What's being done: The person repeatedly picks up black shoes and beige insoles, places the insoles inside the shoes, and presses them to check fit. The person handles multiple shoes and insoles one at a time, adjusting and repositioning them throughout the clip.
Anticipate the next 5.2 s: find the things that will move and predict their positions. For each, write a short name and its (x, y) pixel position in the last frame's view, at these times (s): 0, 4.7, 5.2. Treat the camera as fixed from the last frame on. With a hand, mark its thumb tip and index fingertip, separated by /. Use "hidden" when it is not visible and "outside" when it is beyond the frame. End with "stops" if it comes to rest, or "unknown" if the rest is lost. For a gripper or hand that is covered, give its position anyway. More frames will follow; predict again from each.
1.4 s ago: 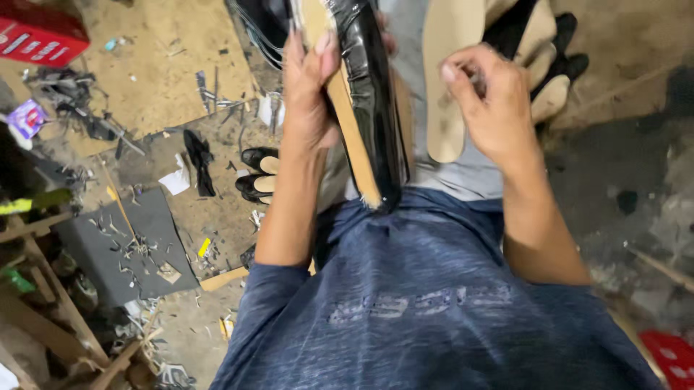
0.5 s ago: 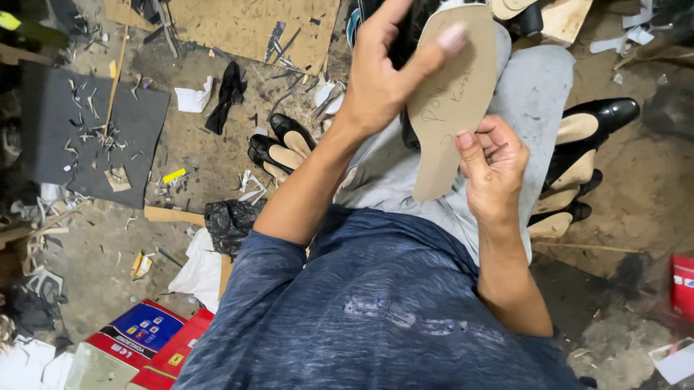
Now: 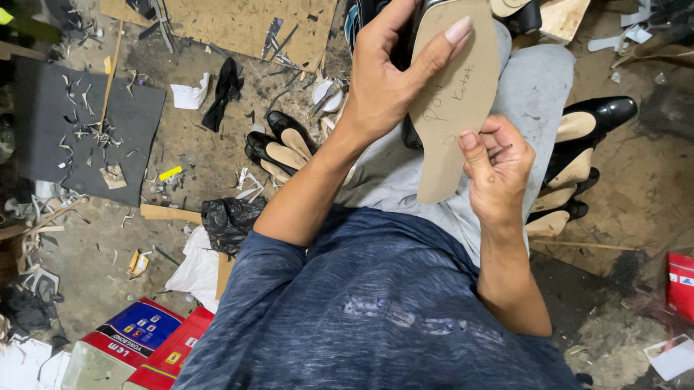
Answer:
beige insole template with handwriting: (450, 100) (492, 137) (493, 148)
glossy black shoe: (408, 60) hidden (484, 118)
right hand: (466, 131)/(463, 136) (445, 191)/(494, 135) (493, 176)/(498, 179)

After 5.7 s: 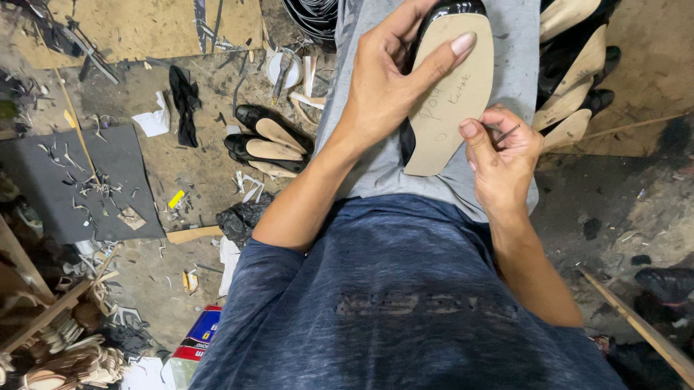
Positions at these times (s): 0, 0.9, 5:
beige insole template with handwriting: (446, 95) outside (445, 59)
glossy black shoe: (416, 70) (347, 44) hidden
thin pen refill: hidden (477, 3) (458, 104)
left hand: (463, 46)/(460, 14) outside unknown
right hand: (463, 122)/(470, 122) (420, 1)/(433, 5) (416, 135)/(460, 40)

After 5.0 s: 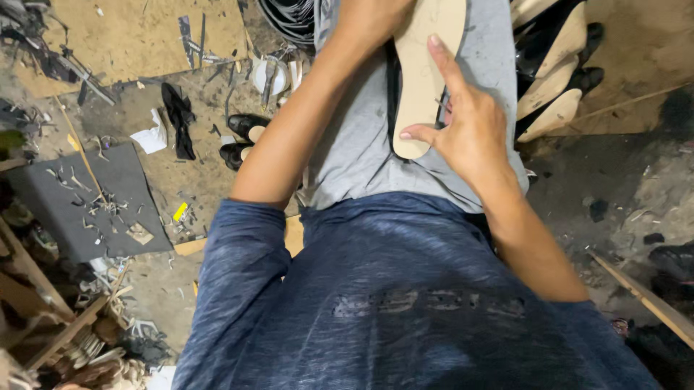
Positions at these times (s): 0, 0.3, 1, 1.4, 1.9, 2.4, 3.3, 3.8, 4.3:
beige insole template with handwriting: (425, 60) (425, 64) (447, 61) (431, 47) (446, 96) (440, 50) (411, 20) (421, 56) (447, 68)
glossy black shoe: hidden (390, 101) (401, 74) (406, 60) (424, 80) (411, 62) (393, 54) hidden hidden
thin pen refill: (442, 105) (438, 98) hidden hidden (388, 115) hidden hidden hidden hidden
right hand: (403, 140)/(438, 38) (401, 138)/(434, 35) (474, 71)/(497, 27) (453, 24)/(447, 11) (400, 92)/(395, 87) (399, 31)/(394, 17) outside unknown

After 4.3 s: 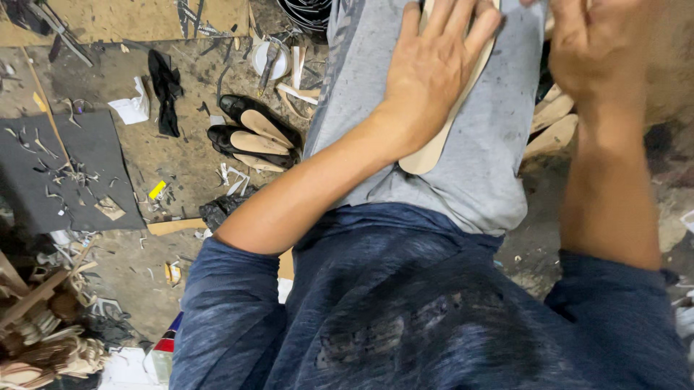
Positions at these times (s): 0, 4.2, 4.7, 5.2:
beige insole template with handwriting: (464, 82) (482, 111) stops
glossy black shoe: hidden (378, 104) (384, 99) (383, 73)
thin pen refill: hidden (430, 179) (428, 161) (427, 152)
right hand: (570, 1)/(556, 15) (449, 146)/(409, 111) (389, 182)/(405, 107) (381, 182)/(410, 103)

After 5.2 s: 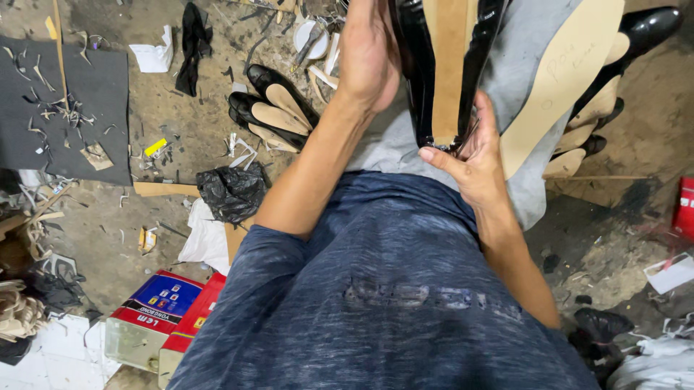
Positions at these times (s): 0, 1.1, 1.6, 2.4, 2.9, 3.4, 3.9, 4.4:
glossy black shoe: (448, 49) (294, 98) (245, 163) hidden hidden hidden hidden (264, 153)
glossy black shoe: hidden hidden hidden hidden (498, 202) (499, 198) (550, 239) (556, 87)
thin pen refill: (468, 132) hidden hidden (610, 227) (530, 242) (540, 259) (552, 278) hidden
left hand: outside (321, 70)/(348, 46) (260, 140)/(265, 143) (438, 32)/outside (471, 9)/outside (462, 10)/outside (468, 6)/outside (615, 57)/outside
right hand: (420, 153)/(461, 85) (464, 96)/(460, 83) (617, 89)/(607, 85) (599, 203)/(598, 200) (527, 224)/(526, 222) (513, 188)/(505, 195) (539, 250)/(542, 255) (582, 124)/(625, 111)

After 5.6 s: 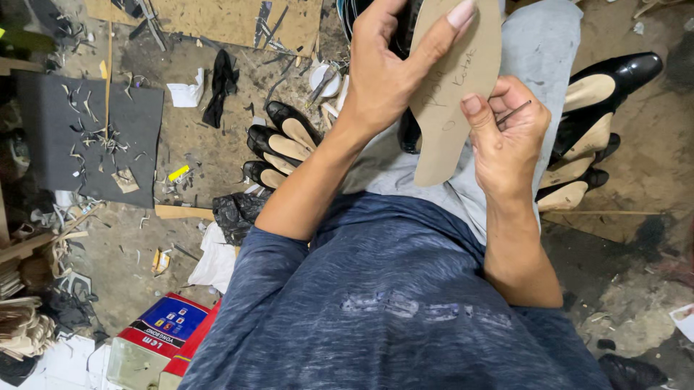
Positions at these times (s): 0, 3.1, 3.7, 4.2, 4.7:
beige insole template with handwriting: (450, 81) (436, 87) (468, 114) (472, 127) (477, 112)
glossy black shoe: (410, 97) hidden hidden hidden (459, 113)
thin pen refill: (515, 112) hidden (469, 162) (476, 156) hidden
right hand: (466, 93)/(468, 99) (428, 157)/(446, 142) (433, 179)/(491, 107) (439, 176)/(495, 104) (574, 133)/(600, 87)

